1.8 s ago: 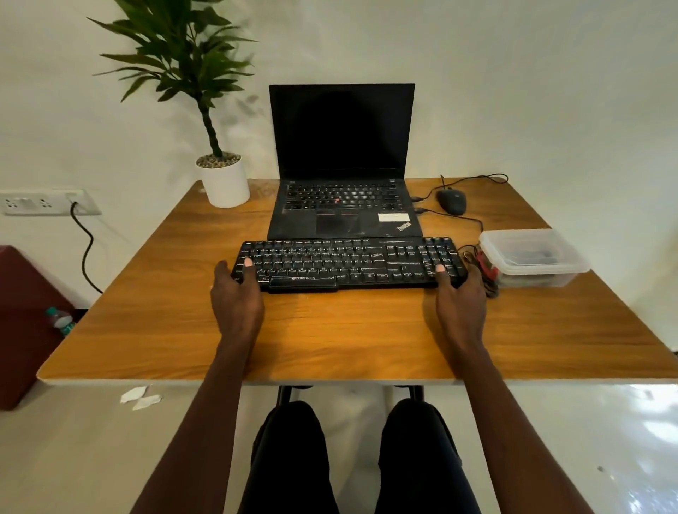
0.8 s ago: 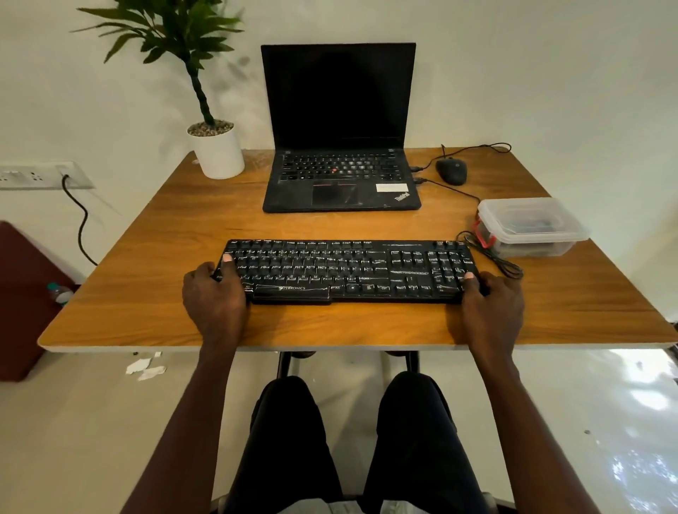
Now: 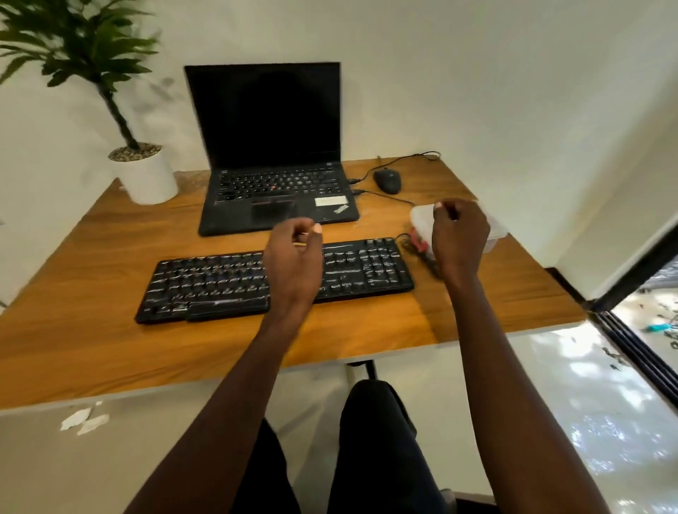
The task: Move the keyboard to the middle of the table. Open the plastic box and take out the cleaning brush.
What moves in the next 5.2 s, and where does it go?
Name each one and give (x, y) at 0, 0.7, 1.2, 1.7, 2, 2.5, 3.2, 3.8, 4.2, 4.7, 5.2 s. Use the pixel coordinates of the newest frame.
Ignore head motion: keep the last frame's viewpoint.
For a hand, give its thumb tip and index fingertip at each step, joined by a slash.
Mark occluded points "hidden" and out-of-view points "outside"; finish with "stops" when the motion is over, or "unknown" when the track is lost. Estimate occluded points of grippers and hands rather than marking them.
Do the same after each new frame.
translucent plastic box lid: (426, 220) (470, 218) (468, 220) (463, 221) (470, 221) (473, 195) (443, 204) (424, 205) stops
black cleaning brush: hidden hidden hidden hidden hidden (455, 233) (455, 233) (449, 233) (455, 199) (362, 230) (325, 232)
left hand: (317, 226)/(311, 219) (432, 217)/(419, 242) (415, 229)/(423, 236) (433, 221)/(411, 222) (462, 252)/(439, 200) (463, 219)/(441, 198) (435, 203)/(417, 201) (419, 204)/(412, 207) (401, 182)/(401, 187) (339, 219)/(348, 235) (325, 252)/(320, 240)
right hand: (441, 203)/(438, 202) (489, 208)/(488, 231) (492, 213)/(487, 226) (489, 212)/(490, 226) (490, 212)/(487, 224) (518, 215)/(496, 233) (479, 224)/(480, 218) (451, 239)/(445, 229) (446, 212)/(450, 193) (360, 249)/(356, 216) (332, 235)/(329, 233)

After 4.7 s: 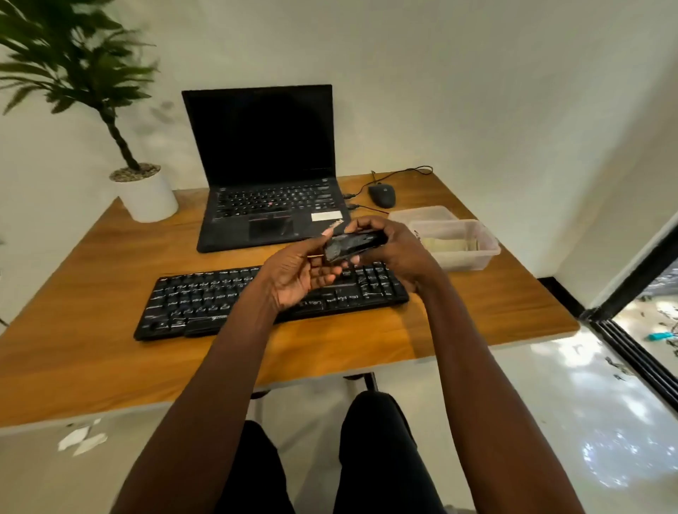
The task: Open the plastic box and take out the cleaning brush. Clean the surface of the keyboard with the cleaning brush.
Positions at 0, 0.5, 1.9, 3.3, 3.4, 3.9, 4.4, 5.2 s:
black cleaning brush: (354, 245) (318, 248) (297, 278) (299, 278) (299, 281) (296, 284) (251, 271) (159, 254)
left hand: (331, 234)/(341, 249) (319, 266)/(313, 255) (288, 271)/(287, 261) (290, 270)/(289, 254) (289, 269)/(290, 254) (285, 267)/(288, 249) (162, 270)/(166, 275) (158, 279)/(161, 283)
right hand: (353, 263)/(348, 231) (326, 250)/(323, 247) (308, 283)/(295, 261) (301, 283)/(292, 271) (301, 289)/(290, 271) (287, 289)/(289, 275) (250, 274)/(258, 267) (147, 257)/(174, 241)

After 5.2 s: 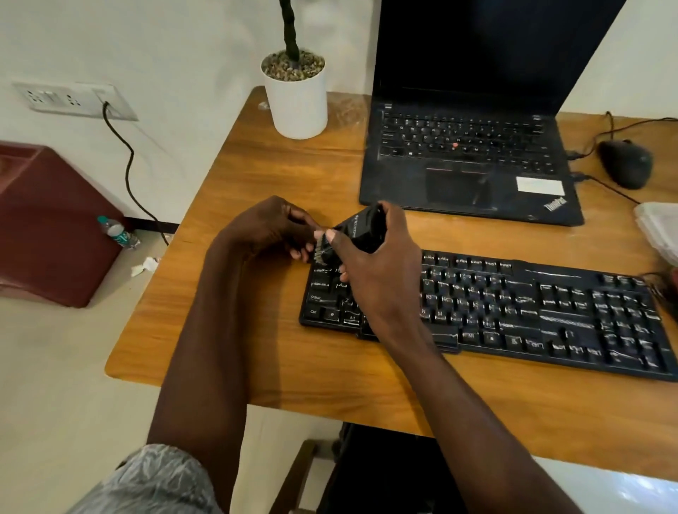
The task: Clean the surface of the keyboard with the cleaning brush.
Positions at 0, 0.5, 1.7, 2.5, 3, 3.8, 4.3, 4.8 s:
black cleaning brush: (355, 232) (357, 223) (355, 211) (430, 225) (387, 230) (376, 227) (473, 227) (487, 226)
left hand: (320, 238)/(320, 240) (316, 251)/(319, 245) (313, 253)/(311, 248) (316, 248)/(318, 241) (320, 237)/(319, 240) stops
right hand: (333, 229)/(367, 209) (337, 218)/(367, 197) (338, 211)/(361, 177) (410, 220)/(444, 197) (372, 238)/(386, 217) (373, 245)/(382, 232) (459, 222)/(481, 223) (477, 218)/(501, 216)

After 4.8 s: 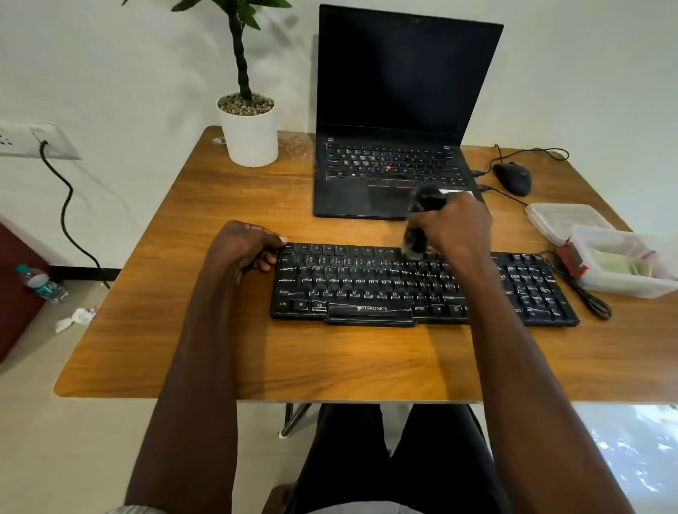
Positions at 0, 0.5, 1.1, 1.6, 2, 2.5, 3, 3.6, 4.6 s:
black cleaning brush: (422, 219) (420, 222) (453, 261) (442, 278) (437, 285) (484, 265) (459, 251) (376, 257) (402, 249)
left hand: (285, 243)/(279, 248) (316, 227)/(315, 221) (373, 303)/(338, 267) (400, 336)/(390, 325) (390, 340)/(387, 319) (380, 336)/(378, 322) (384, 325)/(380, 324) (379, 327)/(370, 324) (345, 318)/(341, 317)
right hand: (412, 212)/(431, 211) (402, 226)/(418, 225) (431, 261)/(447, 259) (425, 275)/(440, 280) (419, 284)/(432, 280) (466, 262)/(484, 262) (440, 251)/(454, 253) (361, 259)/(377, 260) (386, 250)/(402, 245)

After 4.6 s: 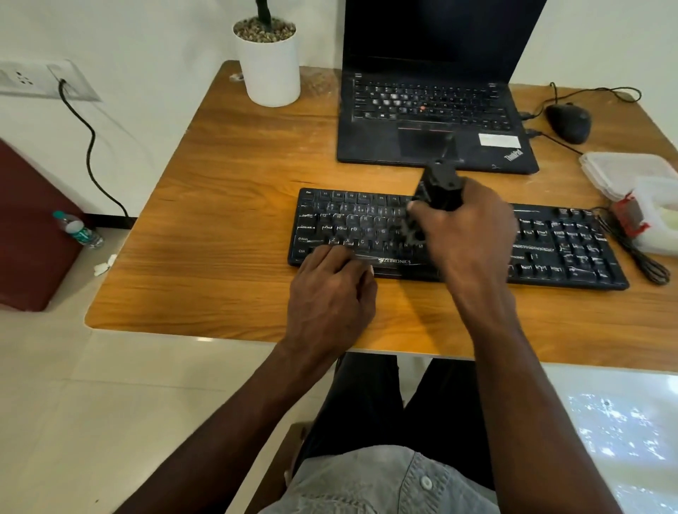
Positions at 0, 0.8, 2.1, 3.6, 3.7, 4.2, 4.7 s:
black cleaning brush: (433, 195) (454, 193) (418, 189) (333, 180) (323, 193) (310, 172) (314, 160)
left hand: (366, 268)/(362, 267) (375, 269)/(369, 265) (408, 271)/(400, 270) (366, 267)/(363, 265) stops
right hand: (416, 195)/(433, 191) (437, 189)/(451, 184) (408, 192)/(422, 184) (323, 197)/(332, 180) (318, 207)/(326, 191) (304, 190)/(312, 171) (304, 181)/(312, 159)

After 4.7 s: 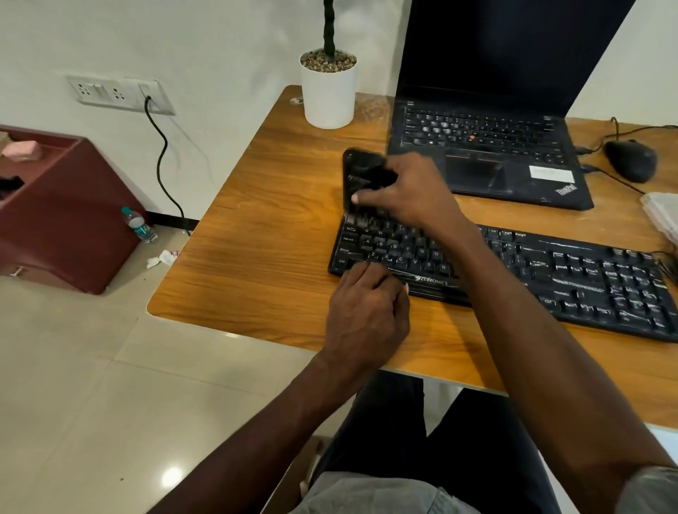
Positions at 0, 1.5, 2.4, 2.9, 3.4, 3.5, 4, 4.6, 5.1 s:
black cleaning brush: (363, 182) (441, 195) (523, 199) (543, 201) (580, 210) (642, 215) (569, 208) (639, 208) (579, 228)
left hand: (403, 286)/(398, 286) (354, 212)/(349, 212) (403, 209)/(400, 202) (479, 230)/(473, 227) (487, 230)/(484, 228) (487, 231)/(484, 227) (492, 231)/(486, 226) (491, 233)/(485, 230) (490, 232)/(484, 231)
right hand: (352, 201)/(362, 181) (423, 190)/(439, 194) (505, 191)/(522, 193) (529, 197)/(547, 193) (569, 206)/(586, 203) (624, 208)/(650, 212) (556, 209)/(573, 205) (616, 211)/(639, 206) (568, 239)/(585, 221)

